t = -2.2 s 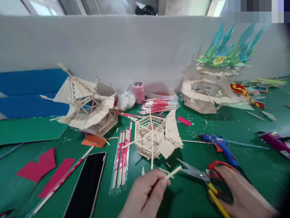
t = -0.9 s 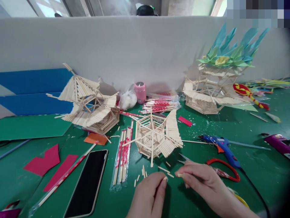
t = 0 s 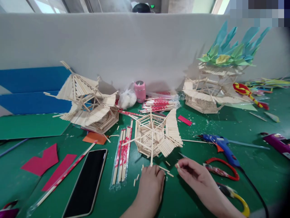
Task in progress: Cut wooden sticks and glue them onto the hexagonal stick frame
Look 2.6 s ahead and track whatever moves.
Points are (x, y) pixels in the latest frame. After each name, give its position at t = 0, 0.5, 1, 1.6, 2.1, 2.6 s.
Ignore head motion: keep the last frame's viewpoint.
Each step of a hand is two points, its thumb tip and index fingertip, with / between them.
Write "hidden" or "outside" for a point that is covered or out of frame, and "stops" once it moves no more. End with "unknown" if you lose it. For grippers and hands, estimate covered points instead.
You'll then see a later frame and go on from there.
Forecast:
scissors with red and yellow handles: (208, 172) (208, 172) (203, 170) (203, 168) (222, 178) (200, 189)
short wooden stick piece: (177, 165) (180, 177) (177, 176) (174, 180) (176, 175) hidden
left hand: (161, 176)/(165, 180) (172, 182)/(176, 183) (178, 172)/(177, 182) (176, 172)/(174, 180) (178, 174)/(178, 178) (173, 183)/(179, 185)
right hand: (179, 169)/(177, 169) (179, 175)/(178, 176) (207, 175)/(201, 166) (230, 187)/(217, 168) (224, 200)/(217, 177) (213, 187)/(198, 175)

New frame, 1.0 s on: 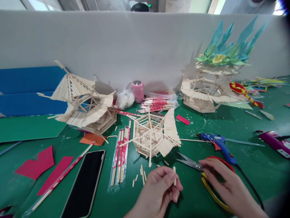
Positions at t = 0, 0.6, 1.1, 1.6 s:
scissors with red and yellow handles: (201, 169) (201, 167) (220, 176) (198, 188)
left hand: (176, 172)/(175, 182) (174, 172)/(172, 180) (176, 175)/(176, 178) (171, 183)/(177, 185)
right hand: (205, 174)/(199, 165) (227, 185)/(215, 166) (222, 198)/(215, 175) (211, 186)/(196, 174)

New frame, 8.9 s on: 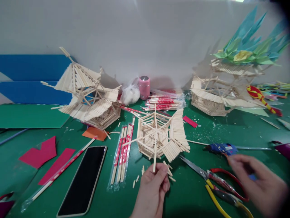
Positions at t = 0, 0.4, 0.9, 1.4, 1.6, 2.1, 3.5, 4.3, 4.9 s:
short wooden stick piece: hidden (165, 174) (168, 165) (164, 161) (163, 157) (164, 157) (163, 156) (164, 157) hidden
short wooden stick piece: (172, 179) hidden hidden hidden hidden hidden hidden (173, 180) (163, 173)
left hand: (167, 165)/(166, 172) (165, 171)/(165, 177) (170, 168)/(169, 174) (167, 160)/(167, 168) (167, 157)/(165, 165) (167, 155)/(165, 161) (166, 155)/(165, 161) (167, 183)/(162, 186) (153, 180)/(152, 170)
right hand: (217, 168)/(216, 165) (167, 183)/(168, 191) (172, 175)/(172, 184) (173, 170)/(169, 178) (174, 169)/(170, 175) (172, 168)/(169, 172) (170, 169)/(168, 174) (180, 179)/(176, 182) (173, 169)/(163, 165)

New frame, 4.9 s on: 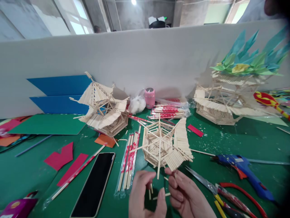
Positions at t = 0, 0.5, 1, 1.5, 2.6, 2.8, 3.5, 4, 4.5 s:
longer wooden stick piece: (162, 196) (162, 196) (162, 196) (162, 196) (162, 196) (162, 196) (162, 196) (175, 205) (185, 194)
short wooden stick piece: (167, 179) (169, 177) (168, 167) (168, 166) (168, 165) hidden hidden hidden hidden
left hand: (158, 186)/(157, 175) (165, 161)/(171, 161) (164, 157)/(170, 160) (158, 160)/(170, 161) (158, 160)/(169, 160) (154, 158)/(164, 154) (156, 200)/(158, 205) (163, 210)/(166, 215) (184, 198)/(187, 211)
right hand: (176, 176)/(167, 172) (178, 177)/(173, 176) (175, 171)/(173, 174) (173, 174)/(175, 178) (174, 174)/(172, 173) (174, 176)/(166, 172) (194, 193)/(190, 199) (185, 205)/(181, 200) (188, 198)/(184, 195)

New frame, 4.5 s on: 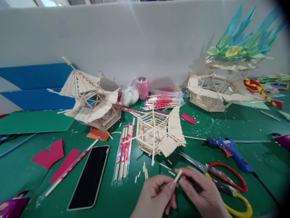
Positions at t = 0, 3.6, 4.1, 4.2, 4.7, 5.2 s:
scissors with red and yellow handles: (204, 169) (214, 172) (212, 171) stops
longer wooden stick piece: (177, 177) (195, 201) (180, 202) (176, 202) (159, 167) (160, 158)
left hand: (177, 180)/(179, 191) (186, 185)/(187, 194) (180, 175)/(179, 187) (176, 174)/(175, 183) (165, 164)/(168, 168) (162, 156)/(163, 163)
right hand: (181, 180)/(177, 177) (223, 193)/(222, 175) unknown

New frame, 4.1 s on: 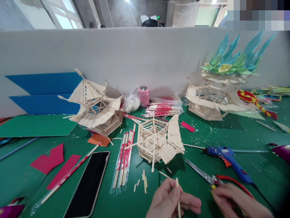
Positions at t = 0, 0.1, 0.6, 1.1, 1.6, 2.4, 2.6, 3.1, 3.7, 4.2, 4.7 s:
longer wooden stick piece: (178, 197) (176, 196) (164, 172) (164, 168) (164, 167) (166, 169) stops
left hand: (180, 181)/(179, 194) (176, 180)/(175, 190) (165, 170)/(168, 175) (162, 163)/(163, 169) (163, 161)/(163, 167) (166, 165)/(165, 171) (167, 166)/(166, 172) stops

